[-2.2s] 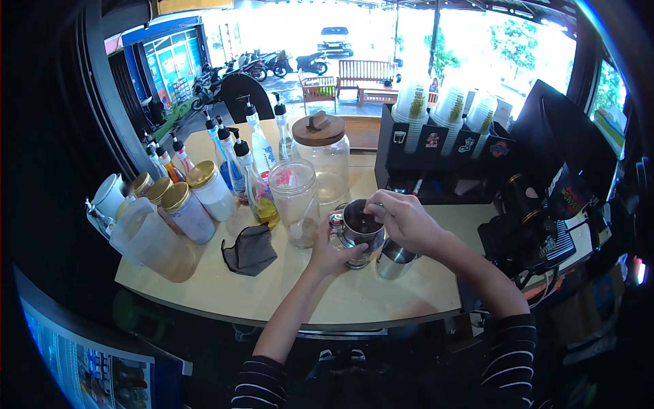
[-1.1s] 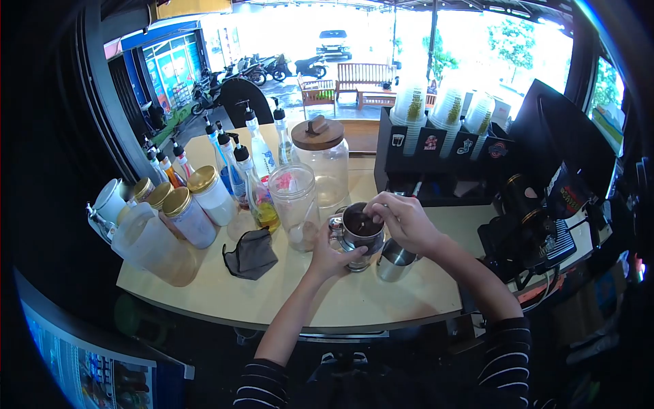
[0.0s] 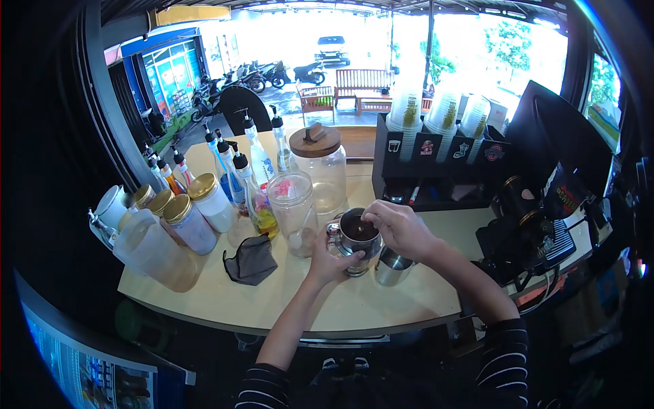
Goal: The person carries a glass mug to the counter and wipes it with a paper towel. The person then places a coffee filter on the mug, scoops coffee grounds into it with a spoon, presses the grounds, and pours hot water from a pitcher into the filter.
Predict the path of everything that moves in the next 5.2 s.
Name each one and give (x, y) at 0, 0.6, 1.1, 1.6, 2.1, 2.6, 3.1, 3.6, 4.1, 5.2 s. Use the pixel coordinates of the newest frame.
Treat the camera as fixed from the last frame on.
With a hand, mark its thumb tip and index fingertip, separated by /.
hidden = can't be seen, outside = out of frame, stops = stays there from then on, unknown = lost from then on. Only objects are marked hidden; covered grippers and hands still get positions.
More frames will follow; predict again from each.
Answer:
steel coffee drip filter: (359, 232) (359, 232) (359, 233) (356, 229) (353, 228) (350, 226) (348, 224) (349, 223) stops
metal spoon: (368, 223) (368, 222) (370, 221) (369, 221) (366, 218) (364, 216) (361, 211) (359, 210) (361, 211) (364, 208)
left hand: (364, 255)/(345, 220) (363, 256)/(339, 220) (380, 249)/(337, 224) (370, 248)/(334, 208) (371, 245)/(341, 206) (367, 246)/(339, 204) (358, 246)/(338, 207) (360, 247)/(338, 207) (359, 244)/(337, 201) (369, 243)/(348, 207)
right hand: (369, 219)/(371, 215) (370, 216)/(372, 214) (371, 211)/(373, 215) (372, 211)/(373, 213) (370, 210)/(369, 211) (367, 211)/(367, 210) (362, 204)/(361, 208) stops

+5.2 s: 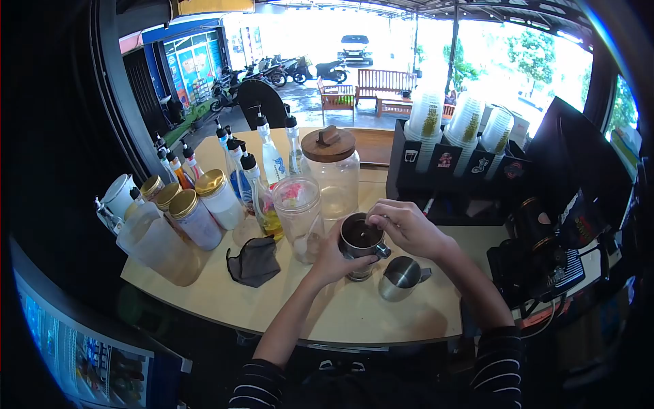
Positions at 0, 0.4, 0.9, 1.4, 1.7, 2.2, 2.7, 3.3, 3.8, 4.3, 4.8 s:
metal spoon: (372, 224) (373, 229) (372, 227) (371, 229) (375, 227) (380, 230) (382, 229) (386, 224) (379, 221) (381, 222) (377, 218)
left hand: (374, 259)/(357, 218) (378, 259)/(359, 220) (377, 259)/(357, 219) (378, 259)/(358, 219) (379, 257)/(356, 218) (379, 257)/(358, 217) (377, 253)/(357, 213) (374, 250)/(357, 207) (375, 246)/(348, 208) (368, 251)/(356, 207) (369, 253)/(359, 208)
right hand: (371, 222)/(374, 223) (369, 230)/(374, 227) (371, 227)/(371, 227) (370, 230)/(370, 232) (373, 227)/(372, 227) (382, 223)/(376, 232) (391, 217)/(383, 225) (398, 209)/(390, 212) (388, 210)/(380, 214) (386, 209)/(382, 211) (374, 212)/(372, 216)

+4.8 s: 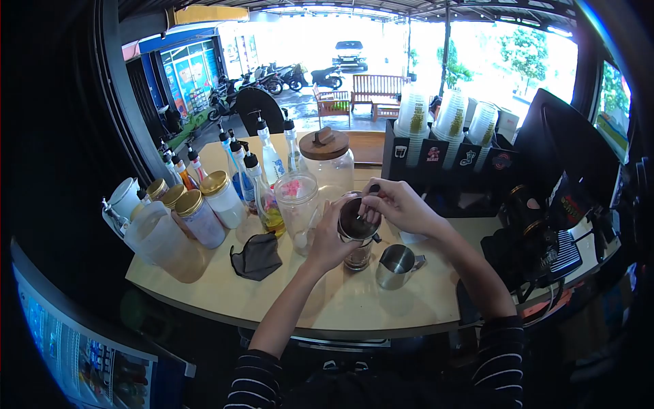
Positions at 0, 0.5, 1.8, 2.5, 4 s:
metal spoon: (368, 203) (371, 201) (377, 204) (409, 188) (390, 250)
right hand: (365, 198)/(364, 202) (370, 190)/(366, 195) (379, 197)/(376, 198) (443, 177)/(431, 178) (427, 252)/(424, 258)

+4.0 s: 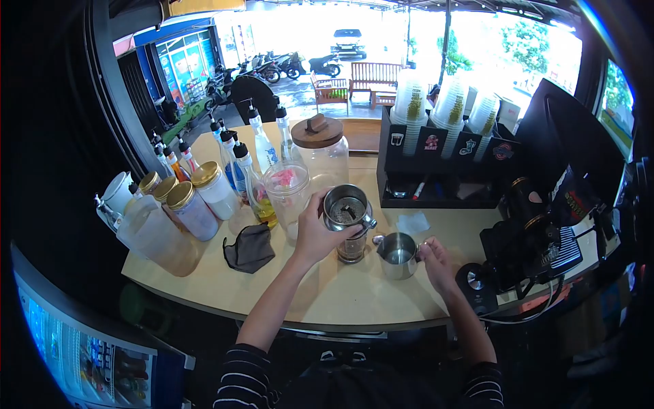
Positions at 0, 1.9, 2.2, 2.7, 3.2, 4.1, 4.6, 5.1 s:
small steel pitcher: (398, 256) (355, 166) (358, 165) (367, 164) (352, 173) (354, 177) (364, 183) (373, 175)
right hand: (423, 244)/(421, 251) (367, 157)/(379, 148) (369, 152)/(382, 145) (377, 151)/(389, 143) (361, 160)/(373, 148) (361, 163)/(375, 153) (376, 171)/(392, 163) (380, 159)/(392, 151)

